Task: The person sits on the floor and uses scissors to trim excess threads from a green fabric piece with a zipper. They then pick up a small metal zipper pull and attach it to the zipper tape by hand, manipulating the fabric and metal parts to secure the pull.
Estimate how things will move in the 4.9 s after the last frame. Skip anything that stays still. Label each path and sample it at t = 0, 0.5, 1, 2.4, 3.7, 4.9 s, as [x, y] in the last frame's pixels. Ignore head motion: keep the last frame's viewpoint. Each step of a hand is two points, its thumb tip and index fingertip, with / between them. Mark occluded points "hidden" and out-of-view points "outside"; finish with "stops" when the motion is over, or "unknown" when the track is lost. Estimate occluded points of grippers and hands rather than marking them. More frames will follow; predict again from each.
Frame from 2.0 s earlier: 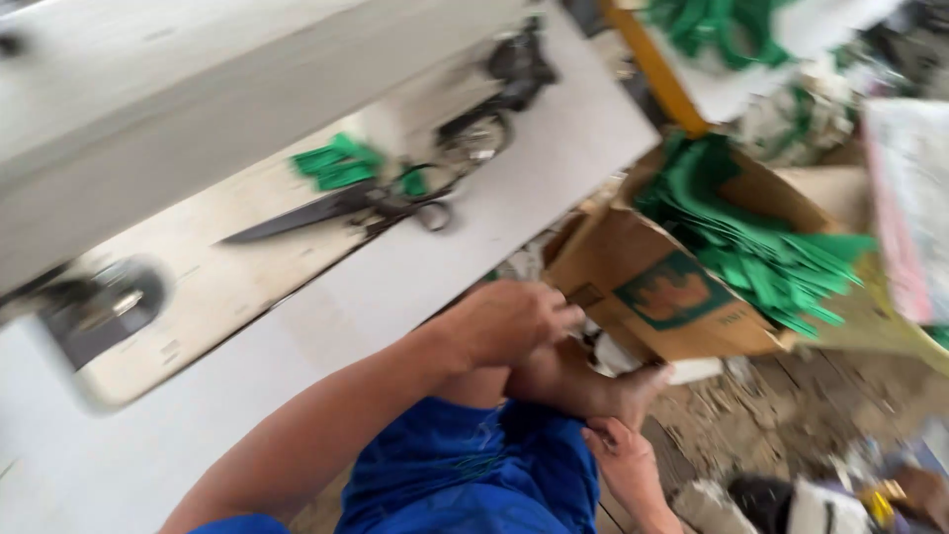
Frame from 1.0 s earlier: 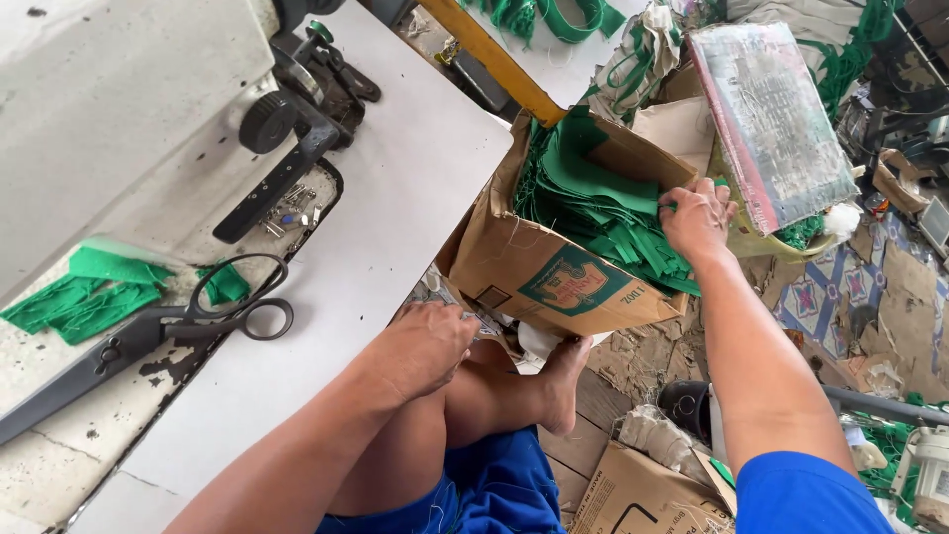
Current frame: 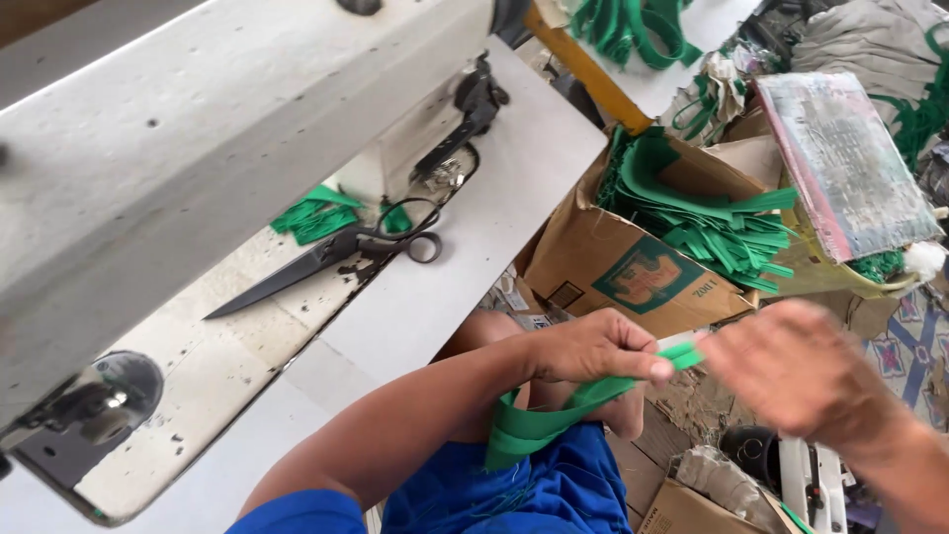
green fabric strip with zipper: [581, 403] [605, 382] [545, 325] [622, 327] [588, 307] [610, 334]
left hand: [661, 374]/[641, 385] [643, 320]/[626, 341] [631, 310]/[628, 330] [633, 321]/[632, 320] [597, 278]/[598, 283] [625, 330]/[626, 328]
right hand: [726, 338]/[700, 329] [500, 229]/[494, 217] [457, 205]/[457, 201] [685, 328]/[688, 313] [615, 281]/[611, 282] [632, 348]/[639, 327]

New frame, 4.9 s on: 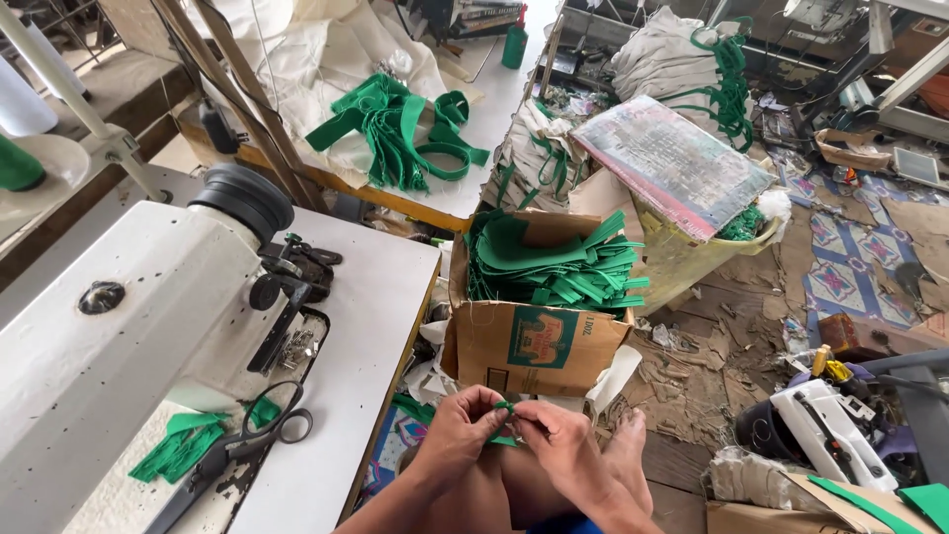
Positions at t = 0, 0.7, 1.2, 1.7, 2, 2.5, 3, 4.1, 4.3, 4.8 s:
left hand: [507, 413]/[507, 411] [513, 409]/[510, 406] [510, 410]/[508, 408] [517, 416]/[516, 414] [521, 422]/[521, 417] [519, 434]/[519, 432] [512, 426]/[512, 425] [515, 423]/[515, 422] [514, 423]/[513, 422] [519, 430]/[521, 430]
right hand: [520, 427]/[516, 405] [521, 418]/[524, 416] [525, 417]/[527, 415] [539, 426]/[537, 413] [539, 425]/[536, 410] [533, 416]/[525, 405] [527, 416]/[517, 408] [527, 421]/[525, 419] [531, 423]/[529, 420] [536, 424]/[540, 423]

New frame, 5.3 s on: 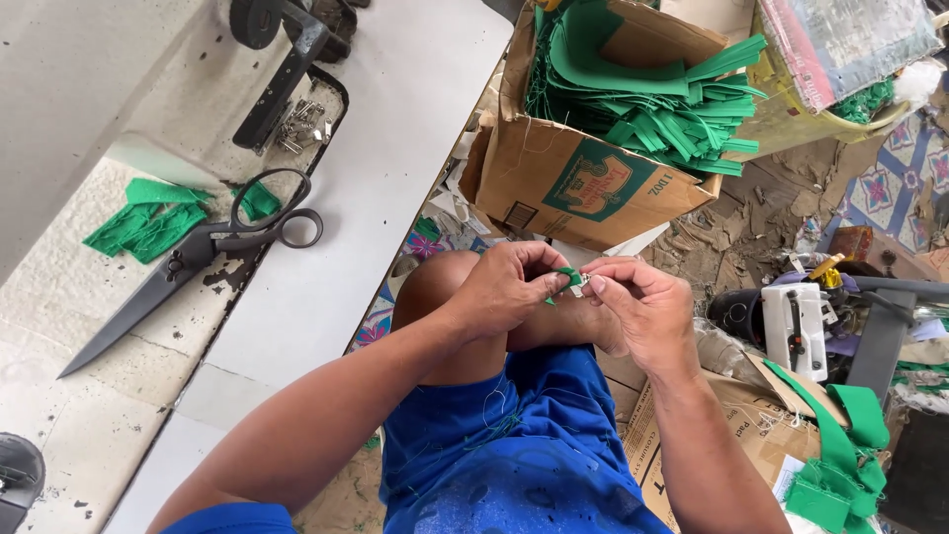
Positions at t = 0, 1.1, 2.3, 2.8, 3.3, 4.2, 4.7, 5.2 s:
right hand: [593, 281]/[590, 278] [586, 274]/[589, 275] [584, 269]/[591, 271] [580, 267]/[586, 268] [583, 267]/[586, 268] [577, 276]/[580, 281] [587, 264]/[591, 267] [586, 267]/[593, 268]

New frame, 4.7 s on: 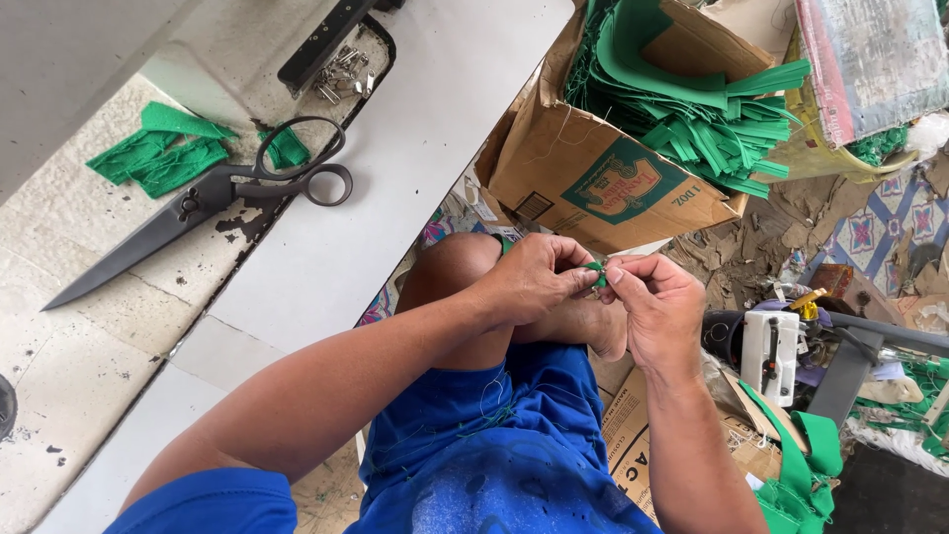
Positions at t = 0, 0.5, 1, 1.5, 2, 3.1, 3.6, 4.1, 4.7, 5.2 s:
small metal zipper pull: [601, 289] [596, 289] [594, 290] [594, 286] [590, 283] [612, 244] [607, 238] [609, 247] stops
left hand: [594, 275]/[596, 283] [591, 277]/[592, 285] [588, 279]/[591, 287] [586, 281]/[591, 287] [589, 267]/[597, 266] [596, 255]/[600, 256] [591, 235]/[592, 242] [596, 249]/[600, 253] [593, 254]/[601, 254] [592, 256]/[603, 255]
right hand: [612, 270]/[615, 274] [610, 273]/[617, 276] [606, 279]/[613, 281] [603, 279]/[609, 283] [607, 270]/[606, 273] [611, 248]/[614, 241] [613, 242]/[616, 240] [608, 251]/[619, 249] stops

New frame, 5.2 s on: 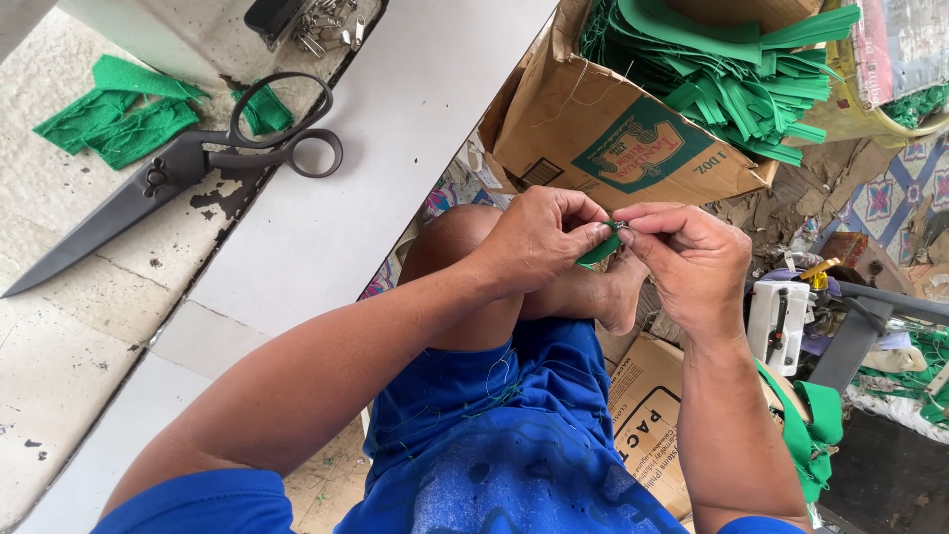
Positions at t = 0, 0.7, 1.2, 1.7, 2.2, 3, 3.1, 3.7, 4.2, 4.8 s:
green fabric strip with zipper: [601, 248] [599, 247] [604, 243] [605, 245] [618, 242] [614, 238] [605, 249] [590, 247] [583, 238] [627, 274]
small metal zipper pull: [620, 225] [616, 225] [623, 224] [623, 225] [634, 232] [628, 227] [619, 234] [613, 260] [617, 261] [631, 267]
left hand: [605, 234]/[616, 233] [605, 228]/[616, 230] [614, 227]/[622, 227] [614, 225]/[622, 226] [619, 226]/[621, 234] [608, 240]/[622, 227] [603, 241]/[615, 237] [583, 209]/[585, 214] [574, 197]/[574, 201] [626, 260]/[621, 270]
right hand: [619, 233]/[634, 230] [618, 233]/[629, 232] [622, 231]/[637, 233] [622, 230]/[638, 234] [629, 234]/[646, 241] [625, 232]/[638, 241] [619, 236]/[630, 242] [623, 265]/[629, 251] [624, 269]/[630, 253] [624, 277]/[641, 275]

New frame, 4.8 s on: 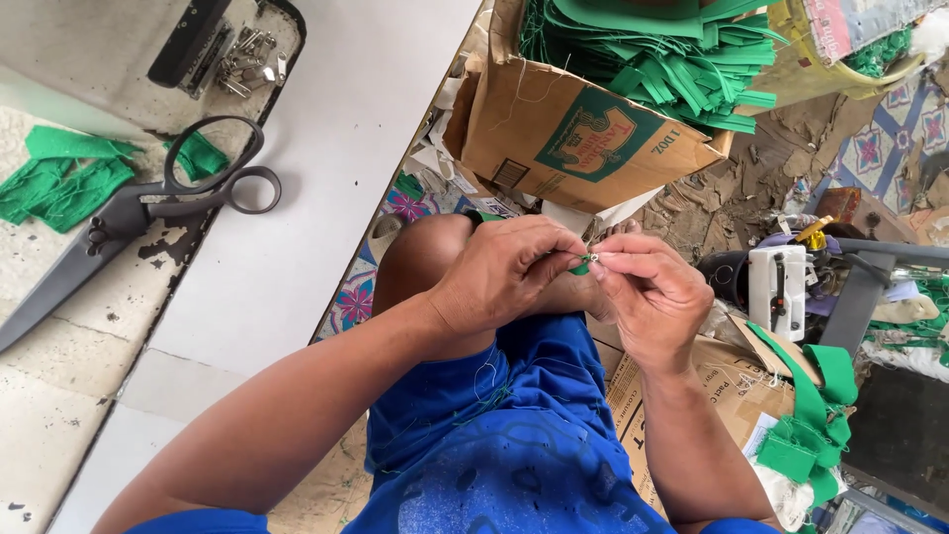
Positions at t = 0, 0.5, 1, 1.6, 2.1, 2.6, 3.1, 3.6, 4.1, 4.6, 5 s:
green fabric strip with zipper: [580, 267] [575, 271] [572, 276] [571, 279] [579, 250] [565, 248] [557, 258] [543, 259] [549, 257] [559, 252] [572, 251]
small metal zipper pull: [592, 258] [592, 261] [589, 264] [584, 262] [569, 232] [560, 229] [558, 238] [560, 234] [559, 242] [561, 243] [568, 248]
left hand: [577, 254]/[574, 264] [576, 257]/[571, 266] [577, 259]/[576, 265] [579, 261]/[577, 269] [572, 228]/[579, 222] [557, 215]/[563, 211] [556, 223]/[558, 226] [561, 226]/[561, 231] [564, 231]/[565, 233] [565, 241]/[569, 243] [570, 242]/[568, 246]
right hand: [586, 268]/[602, 265] [586, 268]/[601, 268] [588, 269]/[598, 268] [584, 270]/[589, 265] [545, 287]/[554, 279] [579, 236]/[574, 239] [577, 237]/[575, 257] [571, 233]/[569, 248] [574, 238]/[573, 254] [580, 240]/[580, 261] [589, 239]/[595, 267]

